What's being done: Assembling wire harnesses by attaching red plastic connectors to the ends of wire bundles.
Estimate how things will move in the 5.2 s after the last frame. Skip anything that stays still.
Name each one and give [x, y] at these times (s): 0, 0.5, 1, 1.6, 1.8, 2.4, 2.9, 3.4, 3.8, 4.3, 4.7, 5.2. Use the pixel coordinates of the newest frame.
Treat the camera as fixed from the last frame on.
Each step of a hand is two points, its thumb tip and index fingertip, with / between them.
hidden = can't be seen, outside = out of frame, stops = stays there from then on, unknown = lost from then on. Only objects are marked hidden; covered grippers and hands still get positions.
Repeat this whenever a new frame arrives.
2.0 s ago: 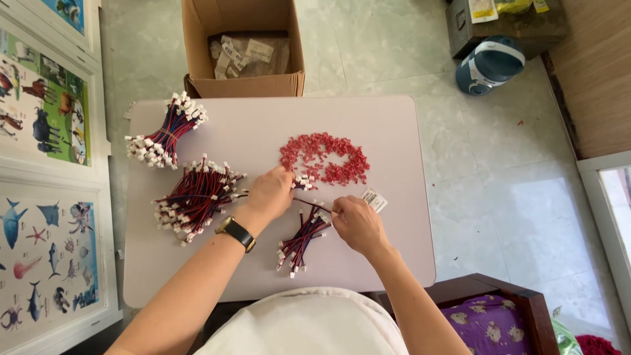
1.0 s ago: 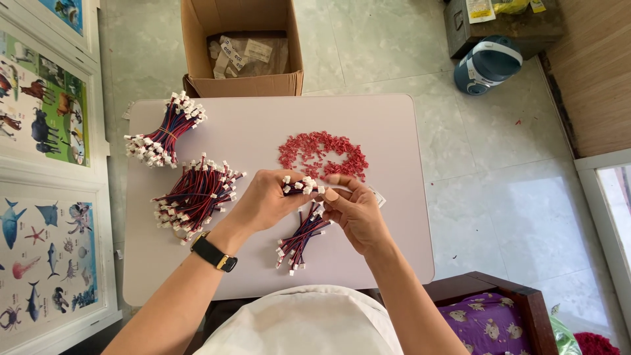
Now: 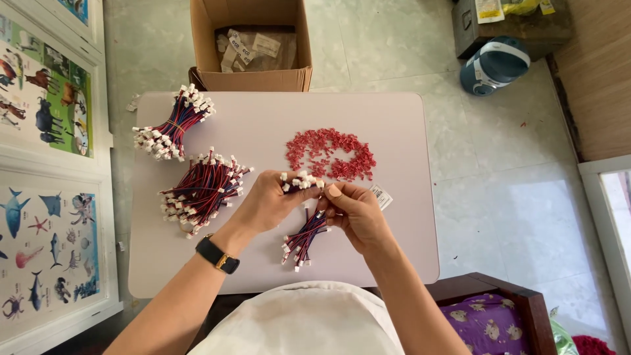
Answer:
bunch of red and blue wires with white plugs: [299, 184] [300, 182] [317, 178] [326, 178] [319, 185] [304, 192] [302, 196] [299, 188] [297, 184] [315, 179] [292, 181] [283, 204]
red and blue wire with white plugs: hidden hidden [321, 230] [310, 208] hidden hidden hidden hidden hidden hidden hidden hidden
left hand: [317, 193]/[312, 203] [320, 196]/[312, 193] [320, 192]/[315, 181] [337, 189]/[332, 181] [330, 193]/[323, 194] [316, 202]/[317, 199] [316, 204]/[318, 199] [322, 201]/[301, 213] [310, 198]/[302, 213] [313, 189]/[311, 178] [291, 193]/[289, 186] [286, 214]/[285, 210]
right hand: [330, 187]/[325, 193] [321, 187]/[316, 195] [343, 229]/[339, 222] [338, 192]/[333, 193] [337, 196]/[331, 195] [331, 200]/[327, 193] [327, 198]/[322, 200] [327, 194]/[324, 196] [331, 194]/[330, 196] [332, 224]/[329, 217] [335, 227]/[331, 218] [316, 212]/[314, 212]

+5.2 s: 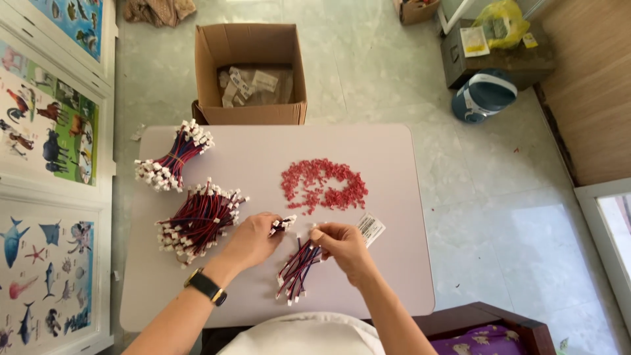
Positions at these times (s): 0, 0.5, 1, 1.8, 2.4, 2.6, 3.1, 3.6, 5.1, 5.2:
bunch of red and blue wires with white plugs: [280, 226] [295, 216] [293, 217] [288, 218] [297, 247] [283, 230] [284, 228] [288, 225] [287, 198] [282, 194]
red and blue wire with white plugs: hidden hidden hidden hidden [318, 234] [318, 236] [299, 254] hidden hidden hidden
left hand: [282, 235]/[282, 231] [319, 218]/[303, 235] [307, 223]/[298, 229] [310, 228]/[296, 247] [288, 254]/[291, 243] [281, 240]/[281, 229] [285, 241]/[282, 231] [308, 231]/[302, 232] [298, 208]/[295, 223] [295, 200]/[294, 211]
right hand: [312, 234]/[310, 233] [319, 219]/[312, 222] [316, 221]/[313, 225] [315, 215]/[314, 219] [335, 230]/[333, 226] [337, 230]/[333, 222] [312, 236]/[310, 236] [313, 227]/[308, 227] [335, 235]/[334, 230] [339, 253]/[333, 243]

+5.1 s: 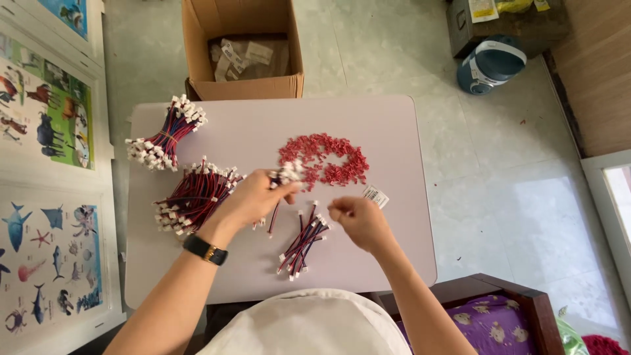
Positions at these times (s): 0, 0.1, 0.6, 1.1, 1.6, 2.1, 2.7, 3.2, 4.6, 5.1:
bunch of red and blue wires with white plugs: [282, 178] [277, 175] [309, 181] [302, 183] [300, 190] [300, 194] [279, 182] [302, 173] [297, 186] [297, 182]
red and blue wire with white plugs: hidden [311, 237] [313, 210] [306, 206] hidden hidden hidden hidden hidden hidden
left hand: [294, 188]/[291, 203] [291, 180]/[290, 192] [301, 189]/[304, 181] [318, 191]/[309, 198] [312, 198]/[306, 201] [318, 199]/[309, 206] [292, 194]/[289, 211] [300, 182]/[300, 173] [317, 200]/[301, 206] [321, 202]/[313, 193]
right hand: [333, 215]/[332, 211] [338, 233]/[332, 224] [334, 216]/[332, 211] [323, 192]/[321, 193] [328, 194]/[322, 193] [322, 193]/[318, 196] [324, 202]/[326, 197] [323, 221]/[320, 213] [321, 194]/[317, 196] [316, 193]/[313, 197]

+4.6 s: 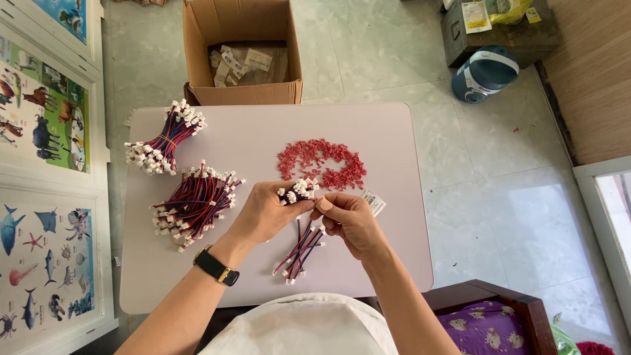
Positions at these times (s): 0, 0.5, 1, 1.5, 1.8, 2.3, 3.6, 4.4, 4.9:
bunch of red and blue wires with white plugs: [297, 193] [297, 189] [261, 178] [283, 180] [294, 190] [308, 198] [293, 183] [290, 188] [292, 184]
red and blue wire with white plugs: hidden hidden [298, 248] [304, 231] [304, 207] [308, 221] hidden hidden hidden
left hand: [317, 207]/[300, 214] [320, 209]/[312, 200] [272, 185]/[270, 195] [283, 190]/[279, 185] [308, 201]/[305, 195] [315, 208]/[311, 204] [318, 200]/[315, 194] [312, 198]/[305, 208] [313, 206]/[318, 202]
right hand: [320, 201]/[316, 203] [315, 200]/[312, 204] [317, 232]/[310, 226] [324, 224]/[316, 219] [320, 203]/[316, 196] [321, 200]/[321, 199] [313, 194]/[314, 193] [317, 198]/[316, 200] [313, 199]/[313, 200]

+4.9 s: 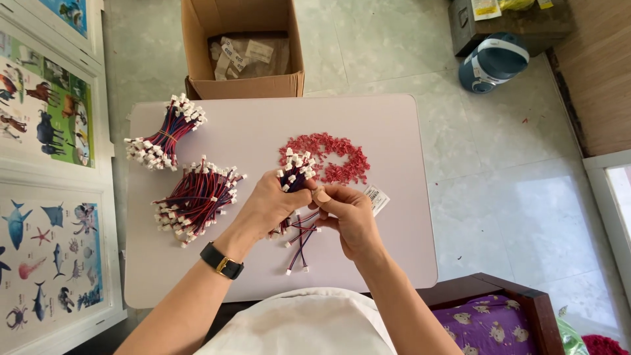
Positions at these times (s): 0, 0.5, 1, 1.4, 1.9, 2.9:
bunch of red and blue wires with white plugs: [294, 177] [278, 202] [291, 178] [288, 174] [299, 172] [293, 185]
red and blue wire with white plugs: hidden hidden [301, 231] [298, 205] [309, 187] hidden
left hand: [315, 199]/[320, 195] [304, 208]/[302, 207] [291, 189]/[287, 179] [290, 185]/[284, 179] [310, 179]/[305, 181] [303, 194]/[299, 194]
right hand: [315, 192]/[315, 193] [293, 193]/[280, 168] [322, 237]/[324, 233] [317, 205]/[316, 204] [318, 181]/[316, 184] [318, 186]/[314, 188]

